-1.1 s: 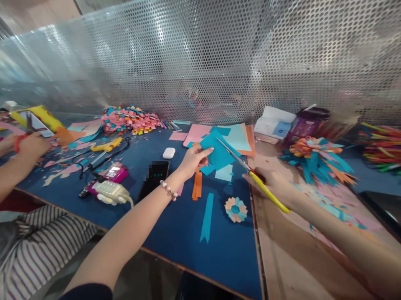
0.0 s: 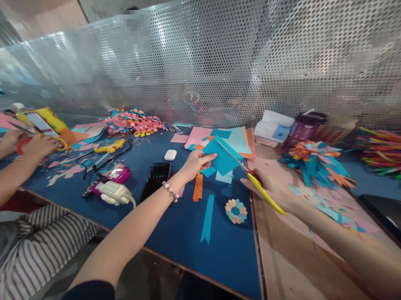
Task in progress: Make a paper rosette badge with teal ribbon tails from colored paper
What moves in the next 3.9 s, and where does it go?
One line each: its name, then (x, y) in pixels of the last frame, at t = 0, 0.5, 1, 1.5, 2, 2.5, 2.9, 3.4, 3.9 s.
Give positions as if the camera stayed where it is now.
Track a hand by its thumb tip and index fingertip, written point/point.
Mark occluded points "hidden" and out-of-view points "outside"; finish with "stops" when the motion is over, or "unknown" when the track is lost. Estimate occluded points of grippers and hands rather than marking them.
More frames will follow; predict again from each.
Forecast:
scissors with yellow and red handles: (249, 173) (249, 174) (249, 174) (250, 173) (259, 168) (255, 171) (254, 171) (253, 172) (254, 169)
teal paper sheet: (222, 156) (222, 156) (222, 157) (223, 159) (198, 152) stops
left hand: (218, 154)/(207, 163) (218, 155)/(208, 163) (218, 156)/(209, 162) (219, 157)/(209, 163) (197, 151)/(191, 142) (217, 166)/(223, 160) (220, 167)/(225, 165) (219, 167)/(222, 162) (218, 162)/(222, 162)
right hand: (242, 181)/(254, 183) (243, 178)/(256, 185) (242, 181)/(256, 184) (242, 177)/(257, 187) (256, 172)/(266, 181) (258, 177)/(267, 182) stops

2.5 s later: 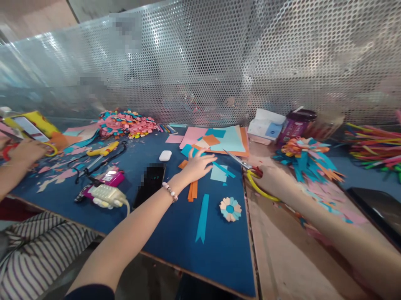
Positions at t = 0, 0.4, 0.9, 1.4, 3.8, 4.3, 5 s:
scissors with yellow and red handles: (248, 169) (248, 169) (246, 170) (248, 167) (235, 161) stops
narrow teal paper strip: (224, 170) (224, 170) (224, 170) (220, 165) (219, 166) (226, 171) (235, 170)
left hand: (212, 165)/(218, 160) (215, 167)/(220, 164) (214, 166)/(217, 162) (213, 161)/(216, 161) (216, 166)/(221, 166) (221, 170)/(227, 171) (236, 177)/(236, 180)
right hand: (252, 174)/(261, 179) (251, 174)/(261, 177) (251, 175)/(260, 176) (253, 174)/(261, 177) (256, 184)/(250, 184) (242, 179)/(240, 176) (238, 179)/(241, 179)

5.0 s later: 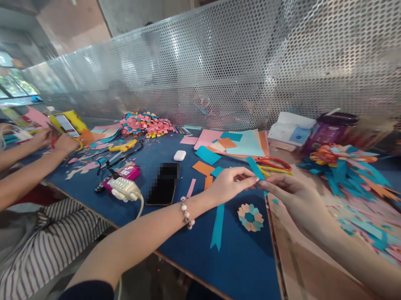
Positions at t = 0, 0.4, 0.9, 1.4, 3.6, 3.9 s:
scissors with yellow and red handles: (261, 163) (261, 163) (262, 159) (263, 155) hidden (300, 204)
narrow teal paper strip: (258, 172) (251, 171) (236, 159) (247, 167) (230, 154) (230, 156)
left hand: (260, 180)/(258, 183) (255, 173)/(251, 179) (241, 162)/(238, 165) (255, 171)/(248, 174) (239, 155)/(239, 156) (242, 159)/(241, 159)

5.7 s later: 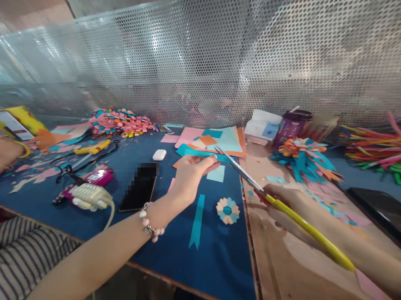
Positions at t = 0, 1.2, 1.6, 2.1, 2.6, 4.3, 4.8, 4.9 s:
scissors with yellow and red handles: (266, 196) (264, 196) (264, 196) (263, 196) (263, 196) (282, 177) (281, 179) (279, 180)
narrow teal paper strip: (206, 154) (206, 153) (206, 153) (206, 154) (206, 154) (220, 169) (242, 196) (242, 197)
left hand: (217, 157)/(216, 157) (217, 156)/(216, 157) (217, 157)/(216, 158) (217, 156)/(216, 158) (217, 157)/(216, 158) (232, 169)/(229, 168) (244, 206)/(246, 198) (245, 207)/(247, 199)
right hand: (265, 207)/(275, 210) (265, 203)/(272, 211) (265, 203)/(270, 211) (266, 202)/(267, 209) (266, 202)/(269, 209) (266, 177)/(267, 192) (262, 185)/(276, 198) (259, 189)/(273, 200)

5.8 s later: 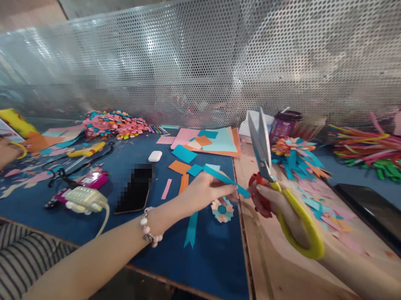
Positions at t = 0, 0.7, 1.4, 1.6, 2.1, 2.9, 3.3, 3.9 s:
narrow teal paper strip: (227, 181) (196, 149) (197, 154) stops
left hand: (238, 187)/(238, 191) (209, 152)/(212, 156) (214, 156)/(217, 159) (214, 156)/(217, 157) (213, 157)/(215, 158) stops

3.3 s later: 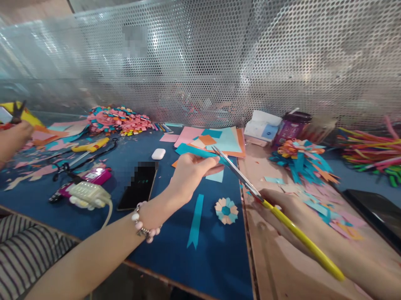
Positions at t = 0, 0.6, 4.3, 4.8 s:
scissors with yellow and red handles: (263, 201) (263, 202) (282, 186) (292, 177)
narrow teal paper strip: (203, 153) (203, 153) (198, 145) (201, 148)
left hand: (220, 157)/(222, 158) (220, 157)/(222, 161) (209, 150)/(208, 154) (210, 152)/(207, 160)
right hand: (250, 199)/(263, 215) (254, 201)/(262, 214) (295, 176)/(264, 198) (293, 170)/(270, 184)

